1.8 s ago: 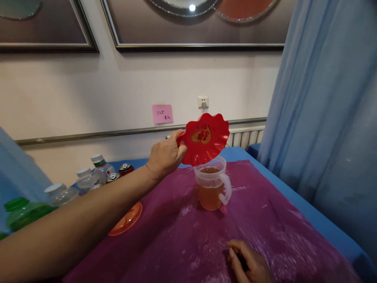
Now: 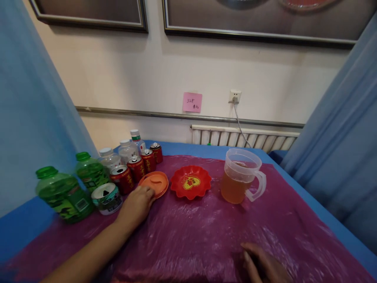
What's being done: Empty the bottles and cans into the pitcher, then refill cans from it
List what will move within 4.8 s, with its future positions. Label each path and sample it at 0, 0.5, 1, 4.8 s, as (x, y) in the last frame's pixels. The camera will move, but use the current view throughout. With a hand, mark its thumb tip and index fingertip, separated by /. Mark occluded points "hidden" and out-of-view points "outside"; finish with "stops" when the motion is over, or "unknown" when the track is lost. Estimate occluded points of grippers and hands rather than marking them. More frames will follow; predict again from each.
orange pitcher lid: (154, 185) (211, 189) (264, 166) (246, 154)
left hand: (156, 197)/(155, 203) (204, 209)/(203, 213) (252, 186)/(249, 190) unknown

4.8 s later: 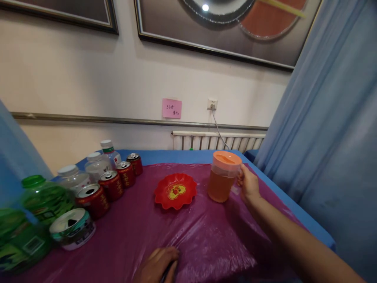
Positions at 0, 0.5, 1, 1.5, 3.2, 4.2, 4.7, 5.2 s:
green drink can: (73, 229) (73, 229) (73, 229) (73, 229) (73, 229) (73, 229) (76, 236) (80, 236)
right hand: (241, 163)/(241, 176) (235, 157)/(233, 158) (248, 169)/(241, 170) (238, 166)/(211, 186) (200, 174)/(195, 199) (198, 223)/(206, 235) (198, 222)/(208, 234) (198, 225)/(207, 236)

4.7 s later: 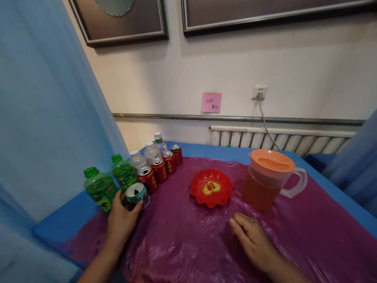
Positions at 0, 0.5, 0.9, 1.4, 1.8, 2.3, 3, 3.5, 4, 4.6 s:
orange pitcher lid: (272, 161) (272, 161) (272, 161) (272, 161) (272, 161) (268, 160) (248, 134) (237, 154) (235, 160) (232, 166)
clear plastic pitcher: (265, 183) (265, 183) (265, 183) (265, 183) (265, 183) (259, 180) (244, 159) (244, 177) (244, 182) (245, 187)
green drink can: (137, 197) (139, 198) (185, 173) (205, 174) (206, 174) (205, 175) (206, 178) (207, 180) stops
left hand: (142, 198)/(124, 188) (147, 200)/(137, 192) (191, 181)/(181, 165) (210, 181)/(203, 167) (211, 181)/(204, 167) (211, 183)/(205, 169) (210, 187)/(205, 171) (214, 191)/(206, 173) (214, 192)/(206, 175) (215, 192)/(208, 176)
right hand: (230, 222)/(240, 238) (229, 225)/(239, 240) (231, 219)/(241, 235) (239, 215)/(247, 232) (321, 171)/(327, 172) (296, 167)/(299, 182) (283, 136)/(288, 156) (267, 148)/(274, 160) unknown

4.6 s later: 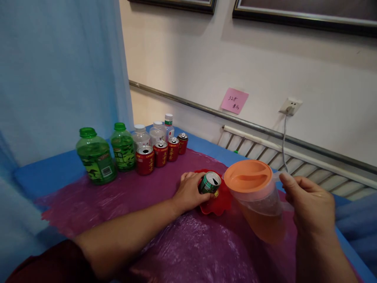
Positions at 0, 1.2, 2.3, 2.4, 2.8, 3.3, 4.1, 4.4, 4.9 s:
orange pitcher lid: (248, 177) (244, 179) stops
right hand: (279, 174)/(285, 188) (272, 175)/(281, 192) stops

